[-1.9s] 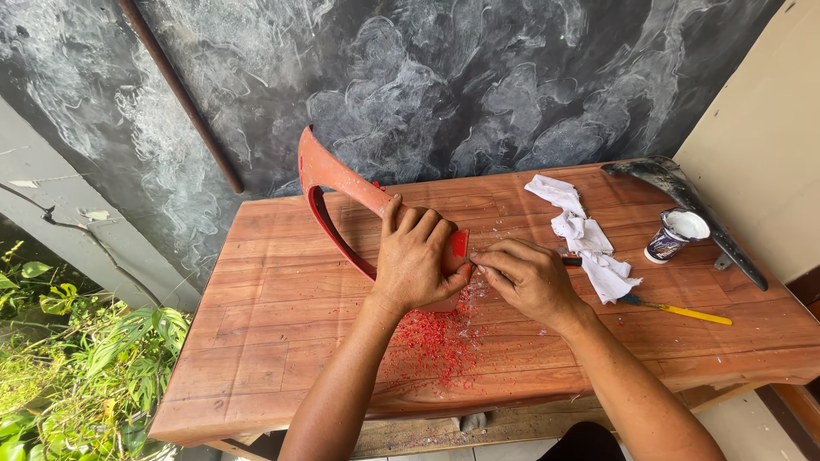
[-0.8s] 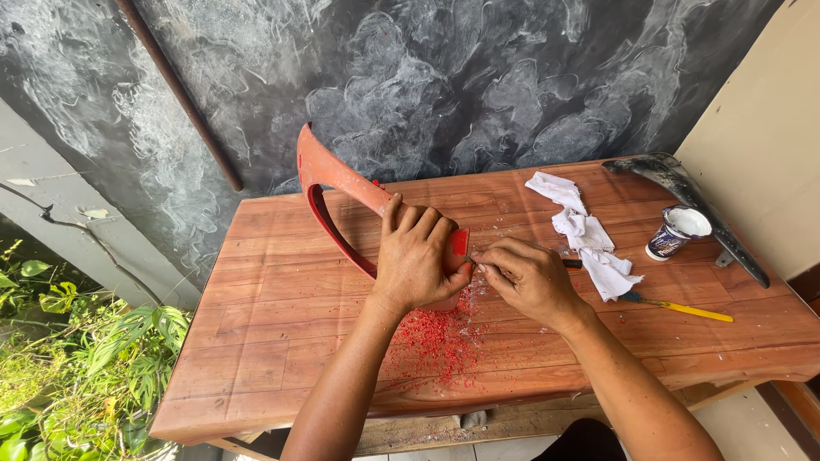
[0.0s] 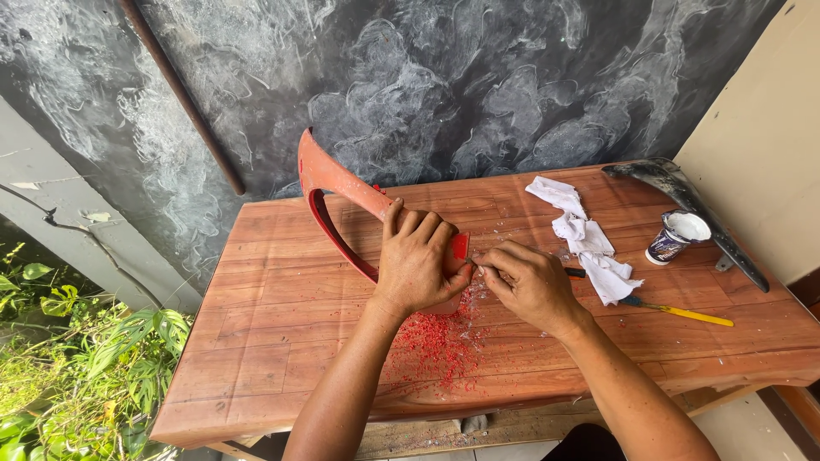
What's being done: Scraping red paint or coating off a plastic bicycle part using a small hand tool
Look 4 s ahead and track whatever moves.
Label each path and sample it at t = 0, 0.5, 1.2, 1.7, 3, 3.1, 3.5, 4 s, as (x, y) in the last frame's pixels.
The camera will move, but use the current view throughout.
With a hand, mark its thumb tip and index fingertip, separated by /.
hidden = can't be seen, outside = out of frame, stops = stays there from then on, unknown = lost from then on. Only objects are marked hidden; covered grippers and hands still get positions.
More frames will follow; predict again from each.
right hand: (486, 265)/(484, 268) (488, 266)/(486, 271) (484, 267)/(485, 272) (482, 265)/(482, 270) (482, 280)/(471, 265) (483, 280)/(471, 264) (482, 279)/(469, 257) (481, 280)/(469, 265)

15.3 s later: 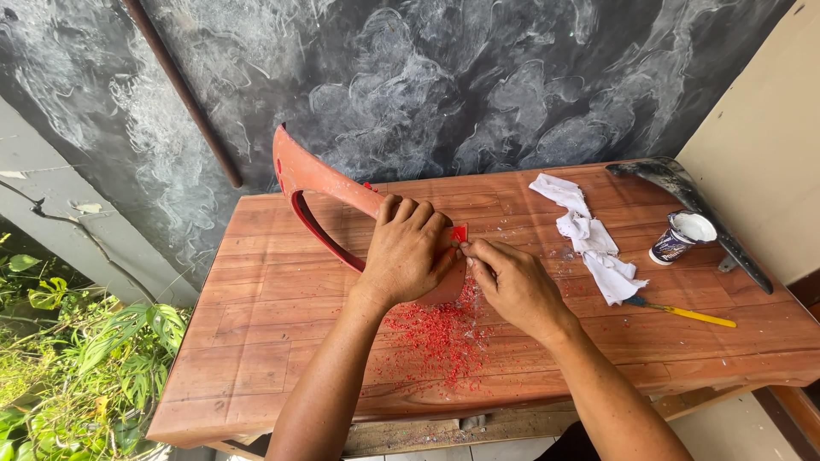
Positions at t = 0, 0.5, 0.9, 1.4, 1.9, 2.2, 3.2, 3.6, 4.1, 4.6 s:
left hand: (453, 255)/(440, 232) (452, 254)/(442, 232) (452, 252)/(441, 232) (451, 252)/(442, 232) (452, 245)/(440, 231) (452, 247)/(441, 231) (454, 234)/(448, 220) (454, 255)/(447, 223) (454, 262)/(443, 229) (453, 264)/(442, 230)

